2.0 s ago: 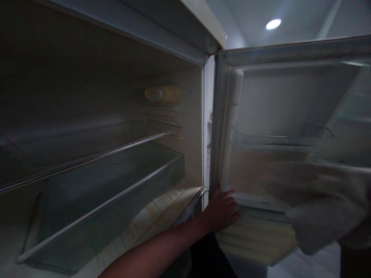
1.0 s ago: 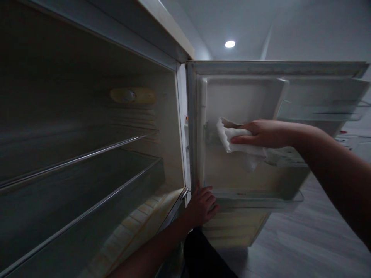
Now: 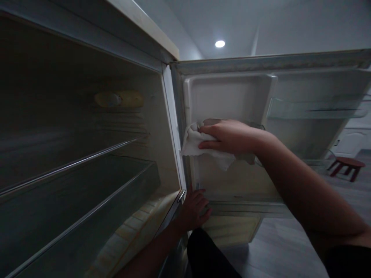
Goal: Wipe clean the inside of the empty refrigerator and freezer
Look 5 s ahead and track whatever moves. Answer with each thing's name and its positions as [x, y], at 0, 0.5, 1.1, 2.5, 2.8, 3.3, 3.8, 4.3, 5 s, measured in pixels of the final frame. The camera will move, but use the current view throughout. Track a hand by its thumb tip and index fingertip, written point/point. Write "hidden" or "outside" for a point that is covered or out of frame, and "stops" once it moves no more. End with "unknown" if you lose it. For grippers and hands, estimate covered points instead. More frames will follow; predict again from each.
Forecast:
white cleaning cloth: [203, 144] [205, 147] [221, 143] [211, 141] [219, 140] [190, 142] [205, 137] [198, 137] [189, 137]
right hand: [202, 146]/[201, 139] [200, 150]/[198, 139] [219, 149]/[222, 136] [217, 150]/[213, 138] [230, 142]/[224, 130] [192, 154]/[190, 132] [213, 139]/[207, 133] [211, 140]/[206, 132] [196, 136]/[194, 133]

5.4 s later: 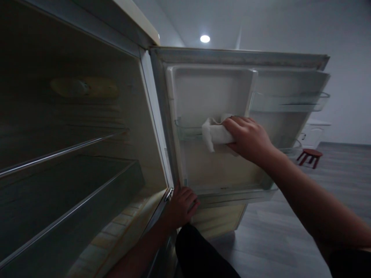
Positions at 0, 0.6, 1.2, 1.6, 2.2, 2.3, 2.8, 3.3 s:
white cleaning cloth: [217, 134] [176, 135] [179, 134] [176, 131] [187, 130] [177, 134] [192, 96] [192, 104]
right hand: [227, 138]/[223, 129] [181, 145]/[178, 130] [195, 141]/[182, 133] [191, 133]/[180, 125] [198, 131]/[192, 122] [186, 135]/[183, 125] [200, 124]/[187, 98] [198, 121]/[184, 101]

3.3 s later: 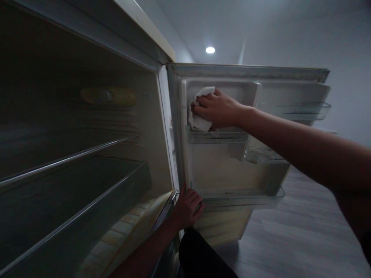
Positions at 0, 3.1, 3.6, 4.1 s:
white cleaning cloth: [201, 110] [300, 104] [296, 89] hidden
right hand: [205, 125]/[194, 107] [291, 99]/[294, 111] [298, 79]/[292, 93] unknown

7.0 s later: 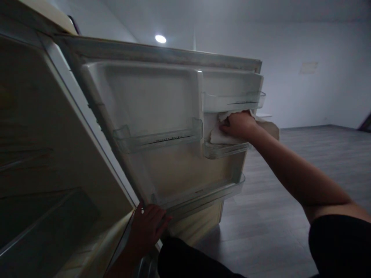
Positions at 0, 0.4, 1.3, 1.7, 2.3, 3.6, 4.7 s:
white cleaning cloth: [225, 130] [222, 132] [212, 139] [217, 139] [224, 139] [207, 153] [209, 158]

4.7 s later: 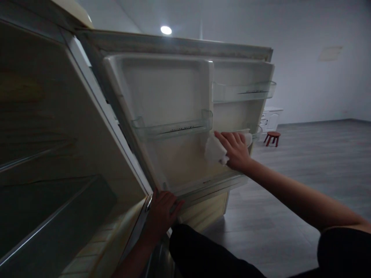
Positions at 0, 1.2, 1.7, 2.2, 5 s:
white cleaning cloth: [217, 148] [206, 165] [218, 163] hidden [162, 220]
right hand: [218, 149]/[214, 132] [209, 167]/[193, 163] [228, 160]/[210, 155] unknown

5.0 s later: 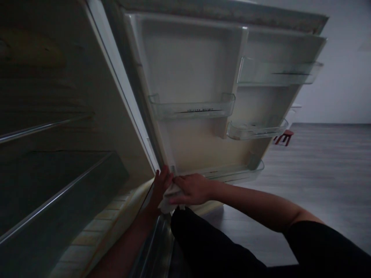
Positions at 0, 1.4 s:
white cleaning cloth: [171, 199] [258, 166]
right hand: [171, 206]/[174, 185] [262, 164]/[254, 158]

